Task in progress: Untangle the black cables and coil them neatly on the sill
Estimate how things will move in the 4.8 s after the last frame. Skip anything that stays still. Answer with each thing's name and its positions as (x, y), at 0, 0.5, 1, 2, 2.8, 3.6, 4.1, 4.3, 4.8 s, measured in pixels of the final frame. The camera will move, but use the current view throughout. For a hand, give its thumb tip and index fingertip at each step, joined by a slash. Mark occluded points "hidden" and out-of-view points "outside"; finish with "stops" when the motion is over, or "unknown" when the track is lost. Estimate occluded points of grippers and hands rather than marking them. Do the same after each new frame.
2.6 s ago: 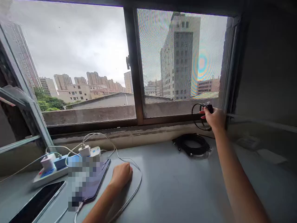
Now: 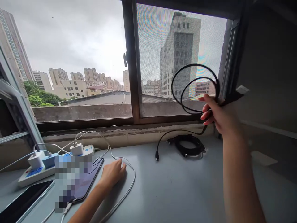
black cable: (195, 94) (151, 152) (150, 164) (137, 157) (139, 162) (149, 148) (150, 167) (152, 161) (155, 163)
left hand: (123, 163)/(121, 166) (136, 158)/(134, 150) (137, 153)/(137, 149) (111, 143)/(114, 142) (118, 146)/(121, 145) (123, 147)/(131, 152) (144, 163)/(138, 174) (134, 152)/(129, 165) (137, 152)/(136, 165)
right hand: (204, 95)/(198, 100) (147, 138)/(145, 131) (148, 156)/(142, 136) (156, 133)/(155, 124) (158, 134)/(154, 132) (171, 110)/(167, 109) (160, 120)/(157, 117) (172, 113)/(171, 113) (165, 117)/(162, 113)

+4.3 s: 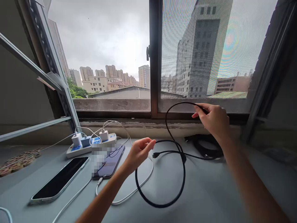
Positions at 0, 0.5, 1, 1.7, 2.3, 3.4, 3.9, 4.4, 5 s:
black cable: (172, 152) (176, 154) (176, 163) (165, 156) (169, 159) (164, 157) (178, 140) (196, 138) (194, 138)
left hand: (156, 141)/(149, 152) (158, 141)/(156, 152) (169, 156)/(161, 164) (159, 155)/(156, 153) (160, 150)/(155, 161) (129, 130)/(136, 134) (145, 129)/(147, 136) (168, 129)/(165, 122) (172, 105)/(178, 94)
right hand: (195, 107)/(193, 106) (189, 109)/(184, 106) (178, 121)/(174, 120) (175, 111)/(170, 106) (181, 112)/(181, 116) (151, 142)/(158, 139) (176, 118)/(173, 116) (192, 110)/(187, 108) (202, 107)/(190, 99)

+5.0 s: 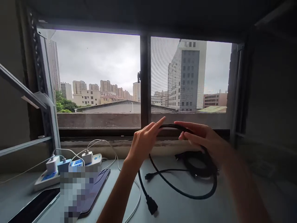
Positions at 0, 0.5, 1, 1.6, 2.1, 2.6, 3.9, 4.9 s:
black cable: (179, 162) (162, 150) (168, 145) (175, 136) (181, 127) (188, 146) (172, 134) (157, 145)
left hand: (159, 128)/(164, 117) (126, 119)/(128, 112) (152, 125)/(144, 117) (180, 163)/(187, 191) (166, 147)/(170, 148) unknown
right hand: (183, 132)/(174, 123) (181, 115)/(173, 118) (179, 117)/(182, 107) (186, 118)/(191, 108) (204, 114)/(209, 105) (194, 118)/(195, 107) (187, 118)/(189, 112) (163, 131)/(162, 127)

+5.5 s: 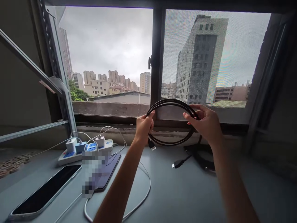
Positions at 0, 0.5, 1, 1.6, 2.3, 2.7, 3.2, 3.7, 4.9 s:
black cable: (171, 123) (178, 130) (172, 117) (161, 125) (159, 147) (160, 147) (165, 147) (163, 148) (160, 154)
left hand: (156, 112)/(151, 124) (168, 130)/(166, 143) unknown
right hand: (181, 114)/(184, 109) (178, 110)/(179, 103) (172, 112)/(179, 96) (168, 119)/(175, 104) (163, 136)/(162, 128) (162, 133)/(160, 128) (166, 131)/(162, 129) (164, 132)/(162, 128) (163, 132)/(162, 134)

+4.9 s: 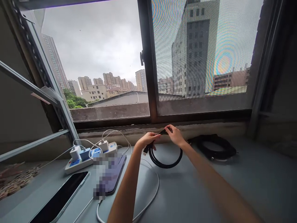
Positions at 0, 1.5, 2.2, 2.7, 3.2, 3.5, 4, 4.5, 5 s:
black cable: (165, 150) (165, 156) (165, 152) stops
left hand: (164, 133)/(160, 139) (162, 136)/(160, 139) (168, 158)/(173, 162) unknown
right hand: (165, 128)/(164, 130) (166, 140)/(166, 139) (173, 125)/(170, 127) (189, 120)/(188, 123) (192, 124)/(191, 126) (191, 125)/(190, 126) (199, 139)/(201, 137) (197, 141)/(201, 142) (203, 140)/(202, 140)

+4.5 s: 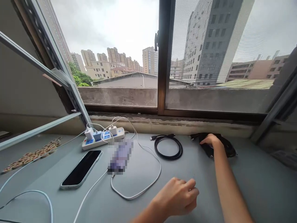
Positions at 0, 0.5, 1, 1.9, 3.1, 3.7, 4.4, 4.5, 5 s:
black cable: hidden (218, 143) (218, 142) (244, 120) (231, 147) (187, 127) (181, 128) (181, 131) (188, 138)
left hand: (192, 197)/(191, 198) (192, 198)/(191, 199) (189, 196)/(191, 197) (186, 194)/(190, 198) (198, 152)/(193, 172) (136, 91)/(138, 98) (165, 96)/(166, 100) (172, 99)/(170, 100) (174, 105)/(176, 118)
right hand: (198, 137)/(202, 138) (204, 137)/(203, 137) (200, 136)/(201, 138) (264, 106)/(256, 104) (242, 101)/(227, 88) (219, 104)/(210, 100) (190, 116)/(186, 107) (181, 124)/(179, 111) (186, 119)/(182, 111)

